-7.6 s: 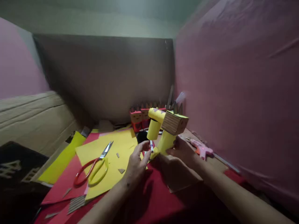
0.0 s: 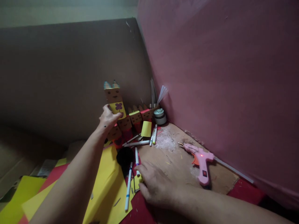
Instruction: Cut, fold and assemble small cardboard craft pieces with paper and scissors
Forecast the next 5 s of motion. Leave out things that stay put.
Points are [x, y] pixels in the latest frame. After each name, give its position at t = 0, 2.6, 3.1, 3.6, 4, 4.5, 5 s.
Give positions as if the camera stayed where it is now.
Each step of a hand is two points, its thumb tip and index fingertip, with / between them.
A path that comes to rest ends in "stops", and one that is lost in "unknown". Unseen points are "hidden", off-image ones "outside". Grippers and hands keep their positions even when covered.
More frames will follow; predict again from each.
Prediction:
right hand: [142, 186]/[135, 175] [120, 116]/[124, 108] unknown

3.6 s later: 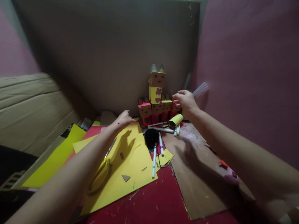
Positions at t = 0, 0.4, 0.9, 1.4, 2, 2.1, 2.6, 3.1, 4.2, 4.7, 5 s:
round black container: [151, 138] [151, 138] [151, 138] [151, 138] [151, 138] [152, 137] [144, 129] [108, 106] [94, 121] stops
red paper sheet: [93, 133] [93, 133] [93, 133] [93, 133] [93, 133] [93, 133] [93, 133] [93, 133] [93, 133] [93, 133] [52, 191]
left hand: [136, 115]/[134, 113] [141, 134]/[138, 126] [143, 144]/[141, 133] [145, 150]/[144, 139] [142, 147]/[140, 132] [144, 145]/[147, 127] [140, 137]/[145, 124] [112, 107]/[108, 103] [103, 161]/[100, 155] [95, 157]/[89, 152] [94, 154]/[88, 151]
right hand: [173, 96]/[176, 92] [164, 134]/[164, 128] [166, 144]/[162, 139] [166, 139]/[163, 138] [167, 138]/[165, 140] [168, 139]/[165, 140] [168, 139]/[165, 141] [168, 141]/[165, 143] stops

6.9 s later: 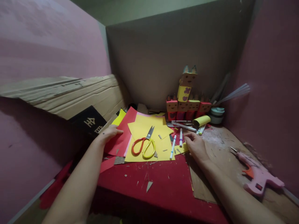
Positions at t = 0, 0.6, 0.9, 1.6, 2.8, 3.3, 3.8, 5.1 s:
red and yellow handled scissors: [146, 142] [155, 143] [155, 144] [145, 146] stops
red paper sheet: [122, 134] [130, 137] [131, 139] [138, 134] [148, 132] [148, 132] hidden [129, 139]
stack of yellow paper sheets: [152, 137] [158, 138] [158, 139] [144, 137] stops
long corrugated cardboard strip: hidden hidden hidden hidden [132, 120] [112, 91] [128, 102] [163, 136]
bright yellow paper piece: [119, 118] [119, 118] [119, 118] [119, 118] [119, 118] [119, 118] [119, 118] [114, 130]
left hand: [125, 129]/[125, 128] [132, 129]/[133, 131] [135, 133]/[135, 134] [131, 121]/[142, 129] [131, 122]/[130, 121] [112, 117]/[111, 115] [119, 121]/[123, 117] [123, 147]/[121, 142]
right hand: [185, 137]/[184, 137] [179, 140]/[180, 137] [177, 143]/[177, 139] [142, 157]/[149, 140] [146, 148]/[150, 148] [145, 149]/[149, 149] [140, 151]/[141, 144] [165, 147]/[165, 142]

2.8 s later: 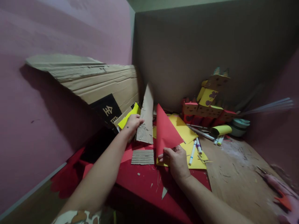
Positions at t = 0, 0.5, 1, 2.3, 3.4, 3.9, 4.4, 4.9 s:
red paper sheet: [166, 132] [165, 132] hidden [147, 150] stops
long corrugated cardboard strip: [147, 115] [135, 82] [155, 95] [183, 139] [183, 141] [181, 141] [180, 144] [178, 145]
narrow corrugated cardboard strip: hidden hidden hidden hidden [138, 112] [158, 123] [155, 130] [139, 112]
bright yellow paper piece: [128, 116] [128, 116] [128, 116] [129, 123] [155, 124] stops
left hand: [145, 117]/[144, 116] [130, 109]/[129, 106] [143, 114]/[146, 111] [134, 142]/[133, 136] [122, 115]/[124, 118] [153, 137]/[149, 141] [154, 145]/[150, 147] [127, 122]/[128, 124]
right hand: [163, 149]/[167, 149] [162, 149]/[166, 150] [159, 150]/[159, 143] [186, 152]/[184, 146] [185, 154]/[183, 148] [184, 154]/[182, 148] [184, 155]/[181, 150] [180, 151]/[178, 147]

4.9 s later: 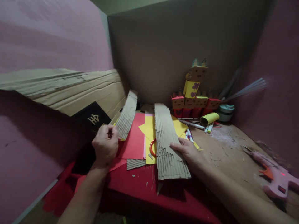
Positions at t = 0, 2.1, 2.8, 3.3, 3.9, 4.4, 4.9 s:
long corrugated cardboard strip: [168, 141] [184, 135] [183, 138] [182, 139] [180, 136] [168, 125] [168, 130]
narrow corrugated cardboard strip: [127, 115] [151, 124] stops
cardboard piece with black print and label: hidden [123, 111] [132, 129] [134, 125] stops
left hand: [114, 127]/[116, 129] [114, 118]/[111, 120] [134, 138]/[125, 130] [130, 133]/[126, 123] [185, 135]/[185, 137] [175, 132]/[173, 132] [173, 133]/[173, 131]
right hand: [170, 146]/[168, 142] [184, 157]/[178, 152] [183, 159]/[179, 154] [184, 160]/[178, 154] [185, 161]/[177, 150] [182, 162]/[179, 159] [186, 149]/[180, 135]

